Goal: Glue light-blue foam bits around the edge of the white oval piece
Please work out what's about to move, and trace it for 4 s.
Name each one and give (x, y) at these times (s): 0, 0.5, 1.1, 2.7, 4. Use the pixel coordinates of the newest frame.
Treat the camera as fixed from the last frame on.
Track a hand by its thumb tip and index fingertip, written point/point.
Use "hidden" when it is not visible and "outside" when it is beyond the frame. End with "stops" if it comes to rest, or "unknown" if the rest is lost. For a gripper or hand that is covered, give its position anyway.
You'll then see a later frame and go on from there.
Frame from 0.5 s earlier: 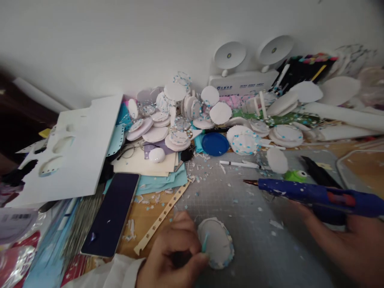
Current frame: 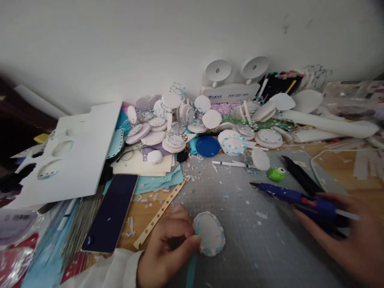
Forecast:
teal tweezers: (193, 260) (193, 259) (267, 210) hidden (244, 203)
white oval piece with blue-trimmed edge: (209, 234) (209, 234) (209, 234) (216, 242) (217, 246)
left hand: (203, 236)/(195, 259) (198, 228)/(196, 255) (221, 272)/(199, 206) (211, 273)/(206, 220) (208, 277)/(205, 226)
right hand: (297, 207)/(305, 200) (232, 273)/(211, 268) (241, 201)/(235, 201) unknown

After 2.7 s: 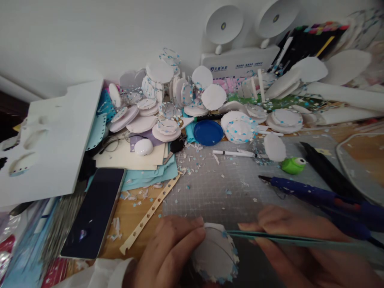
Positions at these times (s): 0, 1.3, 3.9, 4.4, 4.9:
teal tweezers: hidden (253, 209) outside outside hidden
white oval piece with blue-trimmed edge: (215, 254) (215, 257) (203, 221) stops
left hand: (208, 285)/(202, 230) (204, 287)/(201, 238) unknown

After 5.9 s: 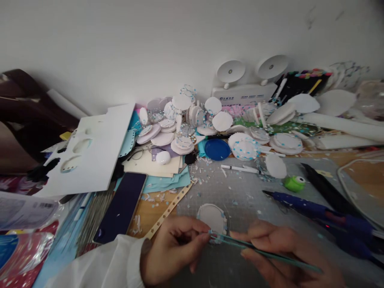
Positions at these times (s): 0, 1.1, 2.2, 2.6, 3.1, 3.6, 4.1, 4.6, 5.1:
blue hot glue gun: (324, 216) (324, 216) (324, 216) (324, 216) (325, 217) (308, 204) (275, 224) (273, 224) (271, 224)
teal tweezers: (267, 254) (260, 235) (211, 264) (206, 272) (200, 274) (205, 245) (210, 249) stops
light-blue foam bit: (213, 234) (214, 232) (200, 235) (202, 234) (206, 232) (209, 231) (213, 238) stops
left hand: (214, 234)/(217, 240) (215, 236)/(216, 240) (221, 268)/outside (212, 243)/(209, 275) (218, 252)/(199, 281) (218, 255)/(185, 261) (217, 264)/(187, 265) stops
right hand: (244, 245)/(251, 251) (247, 234)/(256, 240) unknown

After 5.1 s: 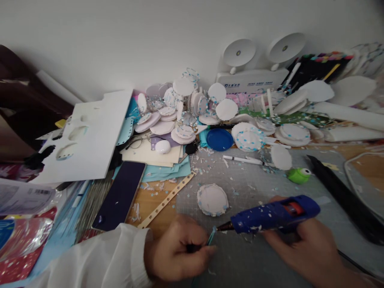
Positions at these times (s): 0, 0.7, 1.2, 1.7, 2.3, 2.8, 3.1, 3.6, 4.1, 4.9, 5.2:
blue hot glue gun: (276, 215) (317, 212) (322, 207) stops
teal tweezers: (211, 240) (211, 238) (207, 239) (204, 249) (227, 246) (305, 228) (289, 223) (269, 222) (269, 226) (279, 219) (277, 219)
white oval piece with blue-trimmed edge: (213, 200) (213, 200) (213, 200) (213, 200) (213, 200) (216, 205) (214, 209) stops
light-blue foam bit: (215, 229) (214, 227) (210, 224) hidden hidden (246, 204) (240, 211) (228, 215) (227, 216) (231, 217) (231, 217)
left hand: (216, 253)/(186, 254) (217, 253)/(184, 252) (221, 248)/(183, 249) (214, 229)/(188, 251) (213, 234)/(201, 259) (214, 220)/(213, 226) (212, 226)/(213, 230) (213, 228)/(213, 232) (214, 228)/(213, 233) (210, 235)/(212, 235) (210, 237)/(213, 237)
right hand: (268, 218)/(266, 208) (285, 206)/(295, 200) (310, 207)/(328, 211) (263, 267)/(243, 270) (242, 261)/(233, 275) (277, 210)/(289, 222) (264, 208)/(273, 221) (250, 213)/(255, 223) (247, 218)/(254, 226) (258, 209)/(272, 220) (257, 210)/(270, 222)

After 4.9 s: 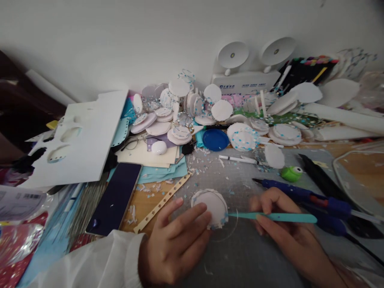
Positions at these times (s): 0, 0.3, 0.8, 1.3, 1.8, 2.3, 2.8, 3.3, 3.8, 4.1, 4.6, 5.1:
teal tweezers: (273, 217) (272, 217) (271, 214) (266, 204) (256, 190) (223, 163) (216, 166) (217, 166) (229, 162) (220, 168) (223, 169) (218, 167)
white oval piece with blue-trimmed edge: (210, 209) (211, 210) (211, 210) (205, 203) (207, 211) (200, 211) (201, 210) (202, 208) stops
left hand: (206, 235)/(209, 235) (206, 238)/(209, 237) (206, 239)/(209, 237) (205, 220)/(206, 226) (204, 224)/(215, 224) (194, 224)/(193, 196) (188, 227)/(197, 218) (205, 230)/(214, 223) (202, 230)/(207, 224) (199, 221)/(207, 223) (201, 231)/(213, 227) (205, 227)/(210, 225)
right hand: (253, 207)/(266, 218) (252, 209)/(264, 220) (255, 210)/(265, 218) (248, 196)/(255, 204) (240, 187)/(241, 187) (219, 165)/(217, 165) (215, 170)/(210, 170) (216, 167)/(213, 167) (223, 164)/(221, 164) (216, 171)/(214, 170) (218, 169)/(219, 169) (213, 169)/(212, 169)

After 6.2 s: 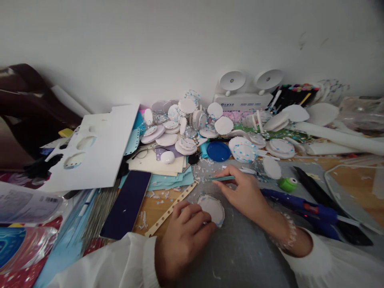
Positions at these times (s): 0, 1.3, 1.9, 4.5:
teal tweezers: (221, 178) (277, 211) (258, 233) (213, 253)
left hand: (214, 233)/(218, 228) (194, 224)/(207, 216) (215, 226)/(215, 229) (230, 259)/(196, 268)
right hand: (217, 180)/(217, 179) (261, 207)/(273, 212) (248, 233)/(258, 239) (317, 233)/(327, 223)

